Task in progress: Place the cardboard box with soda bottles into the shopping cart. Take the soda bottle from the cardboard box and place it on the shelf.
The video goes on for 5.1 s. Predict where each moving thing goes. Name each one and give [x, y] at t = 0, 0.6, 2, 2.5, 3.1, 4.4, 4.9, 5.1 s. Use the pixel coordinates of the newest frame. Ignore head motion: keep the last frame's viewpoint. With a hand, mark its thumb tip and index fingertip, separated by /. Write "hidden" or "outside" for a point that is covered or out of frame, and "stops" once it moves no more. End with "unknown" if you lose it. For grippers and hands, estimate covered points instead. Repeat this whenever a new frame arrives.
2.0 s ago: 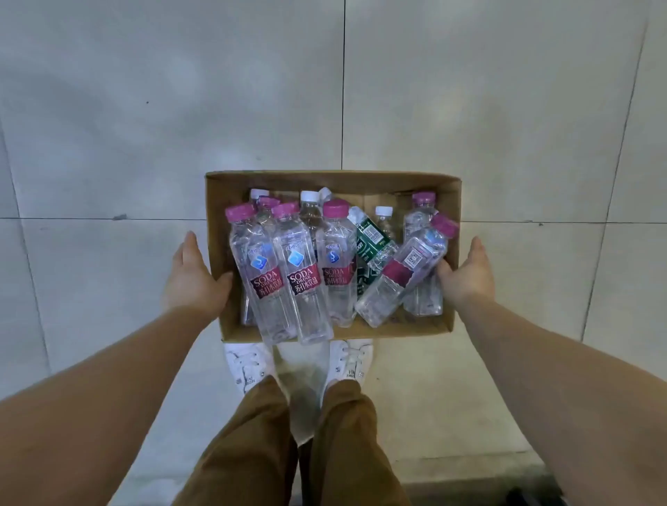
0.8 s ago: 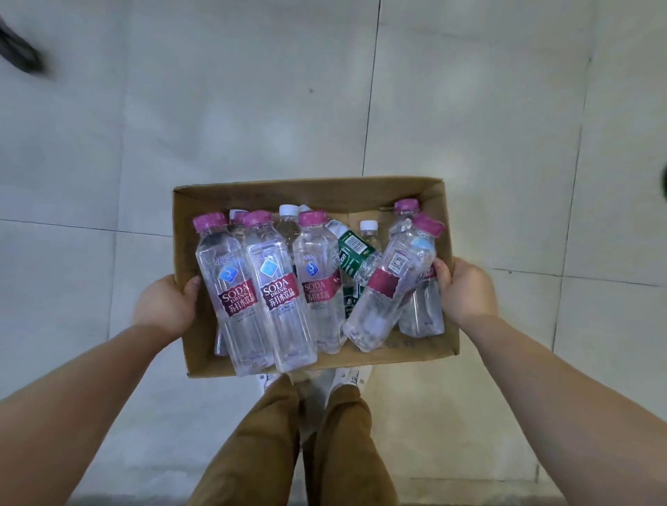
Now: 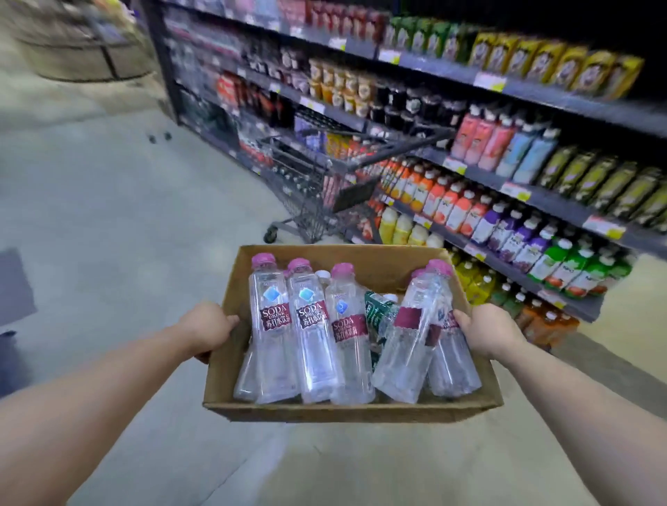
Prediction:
brown cardboard box: [349, 332] [188, 185] [317, 171] [314, 201] [313, 198] [313, 198] hidden hidden
pink-capped soda bottle: [273, 323] [273, 323] [273, 323] [273, 323] [299, 154] [248, 59] [162, 3] outside
pink-capped soda bottle: [314, 328] [314, 328] [314, 328] [314, 328] [307, 156] [262, 64] [177, 8] [168, 0]
left hand: [234, 316]/[224, 337] [71, 143]/[64, 154] [287, 127]/[283, 132] [293, 161]/[287, 164] [300, 150]/[296, 154] [246, 57]/[250, 69] [161, 3]/[164, 7] outside/[158, 3]
right hand: [453, 308]/[470, 334] [258, 146]/[264, 157] [345, 154]/[342, 163] [342, 192]/[339, 200] [314, 155]/[319, 161] [249, 72]/[259, 71] [167, 13]/[175, 13] [161, 6]/[167, 5]

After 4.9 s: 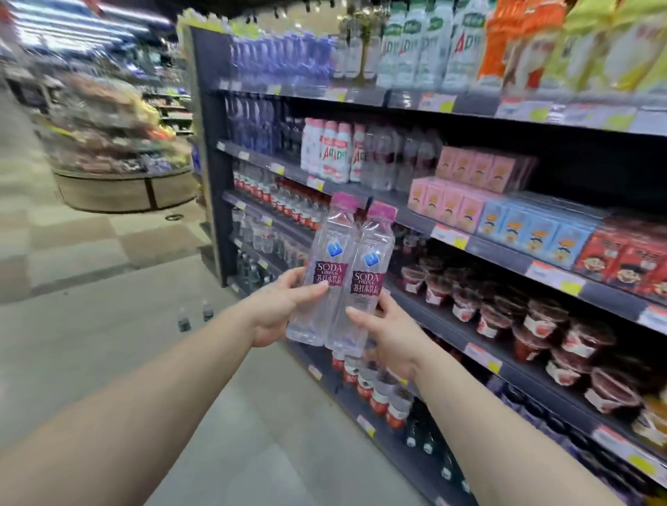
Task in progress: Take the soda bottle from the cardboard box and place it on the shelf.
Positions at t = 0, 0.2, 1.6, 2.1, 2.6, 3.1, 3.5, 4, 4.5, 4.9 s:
pink-capped soda bottle: [325, 271] [291, 236] [344, 154] [350, 154] [372, 153] [402, 162] [407, 164] stops
pink-capped soda bottle: [364, 282] [326, 243] [398, 165] [402, 164] [397, 161] [392, 157] stops
left hand: [329, 283]/[322, 271] [293, 246]/[293, 242] [332, 150]/[350, 158] [341, 151]/[358, 162] [366, 160]/[376, 161] [373, 168]/[378, 162] [373, 180]/[379, 171] [371, 178]/[376, 169] [371, 179]/[376, 173] [389, 197]/[394, 189]
right hand: [343, 310]/[353, 289] [312, 264]/[320, 251] [385, 174]/[408, 167] [389, 174]/[409, 171] [365, 147]/[376, 147] [394, 159]/[419, 147] [401, 160]/[424, 153] [402, 160]/[421, 151] [398, 163]/[424, 148] [403, 188]/[428, 170]

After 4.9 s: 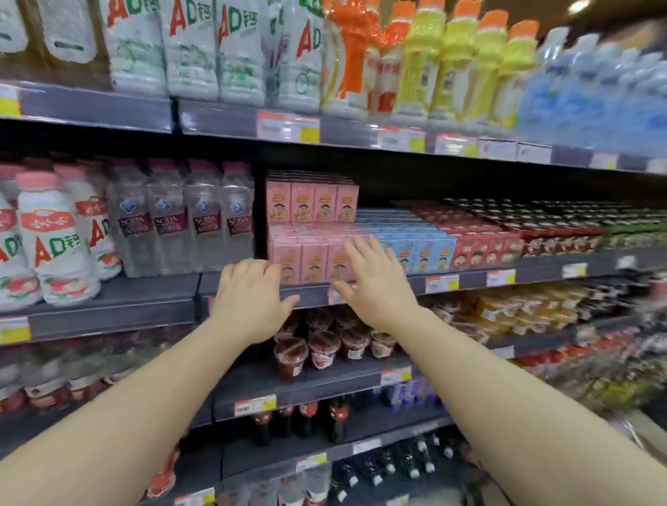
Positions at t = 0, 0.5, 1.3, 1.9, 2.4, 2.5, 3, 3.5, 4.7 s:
pink-capped soda bottle: hidden hidden [611, 461] [611, 461] [611, 461] [611, 461] [611, 459] [617, 449] [419, 470]
pink-capped soda bottle: hidden hidden outside [635, 446] [630, 449] [627, 439] [586, 432] [591, 432] outside
left hand: [298, 293]/[277, 272] outside [628, 369]/[601, 348] [612, 419]/[585, 404] [622, 440]/[594, 425] [631, 444]/[598, 425] [622, 436]/[599, 430] [629, 440]/[608, 432] outside
right hand: [333, 274]/[346, 234] outside [663, 383]/[666, 373] [641, 441]/[641, 431] [637, 447]/[640, 445] [637, 437]/[634, 435] [614, 445]/[608, 443] [628, 451]/[619, 448] outside/[413, 469]

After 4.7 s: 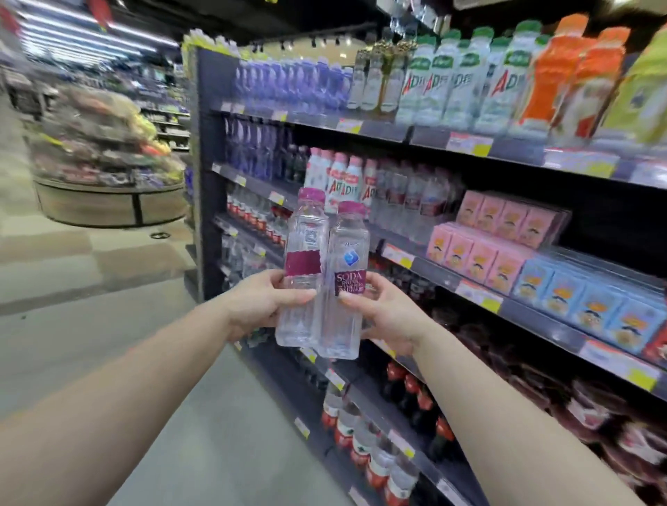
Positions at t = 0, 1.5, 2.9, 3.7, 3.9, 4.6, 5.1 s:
pink-capped soda bottle: [345, 282] [370, 193] [366, 188] [366, 188] [366, 188] [366, 188] hidden
pink-capped soda bottle: [303, 268] [316, 173] [368, 179] [369, 184] [367, 184] [371, 188] hidden
left hand: [313, 297]/[312, 284] [324, 194]/[333, 191] [361, 211]/[365, 204] [356, 213]/[361, 208] [356, 213]/[361, 209] [437, 292]/[444, 279] outside
right hand: [339, 296]/[344, 280] [359, 199]/[383, 193] [379, 195]/[398, 189] [377, 210]/[399, 206] [376, 210]/[399, 206] [466, 316]/[505, 318] outside

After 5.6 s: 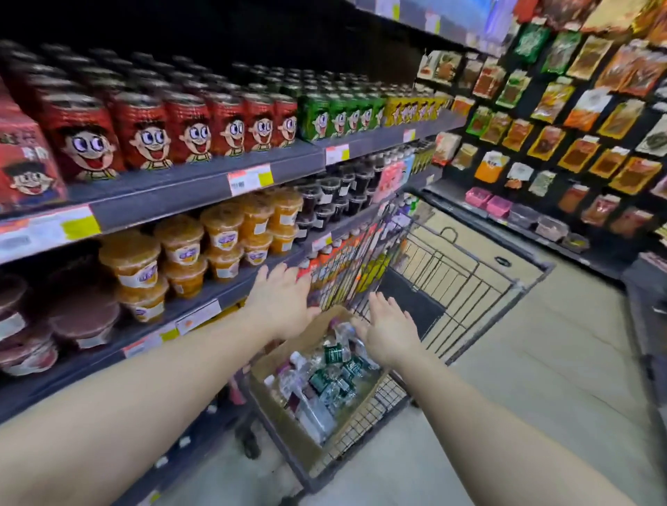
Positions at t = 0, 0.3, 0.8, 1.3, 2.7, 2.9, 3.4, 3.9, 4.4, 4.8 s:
pink-capped soda bottle: [306, 405] [306, 405] [306, 405] [307, 392] [309, 364] [312, 359] [261, 361] hidden hidden hidden
pink-capped soda bottle: [354, 342] [354, 342] [354, 342] [354, 342] [353, 346] [355, 338] [297, 329] hidden hidden hidden
left hand: [322, 303]/[309, 269] [296, 311]/[276, 289] [285, 378]/[260, 366] [287, 378]/[267, 368] [332, 354]/[300, 369] [334, 355]/[309, 360] [295, 361]/[265, 361] unknown
right hand: [353, 315]/[372, 288] [334, 319]/[345, 305] [317, 393]/[318, 378] [315, 409]/[320, 391] [358, 355]/[361, 354] [362, 351]/[361, 348] [323, 363]/[299, 338] unknown

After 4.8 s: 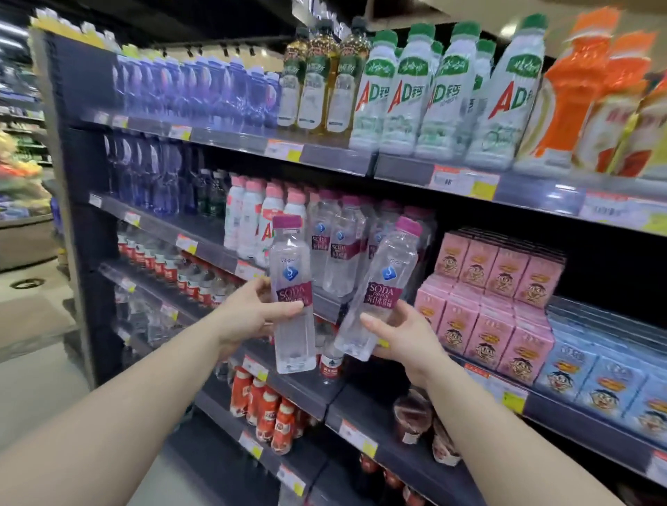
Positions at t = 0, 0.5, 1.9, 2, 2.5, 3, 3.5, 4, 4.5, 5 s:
pink-capped soda bottle: [292, 295] [292, 262] [398, 259] [397, 261] [394, 262] [393, 261] [386, 258] hidden hidden hidden
pink-capped soda bottle: [379, 290] [373, 256] [364, 249] [364, 249] [364, 249] [364, 249] [364, 249] hidden hidden hidden
left hand: [305, 307]/[293, 285] [296, 269]/[297, 254] [342, 277]/[348, 269] [340, 279]/[347, 271] [333, 278]/[340, 265] [328, 292]/[323, 278] [333, 300]/[332, 266] outside unknown
right hand: [361, 316]/[368, 299] [358, 269]/[390, 260] [380, 276]/[403, 272] [381, 278]/[405, 273] [388, 290]/[414, 278] [389, 289]/[415, 279] [382, 302]/[410, 290] outside unknown

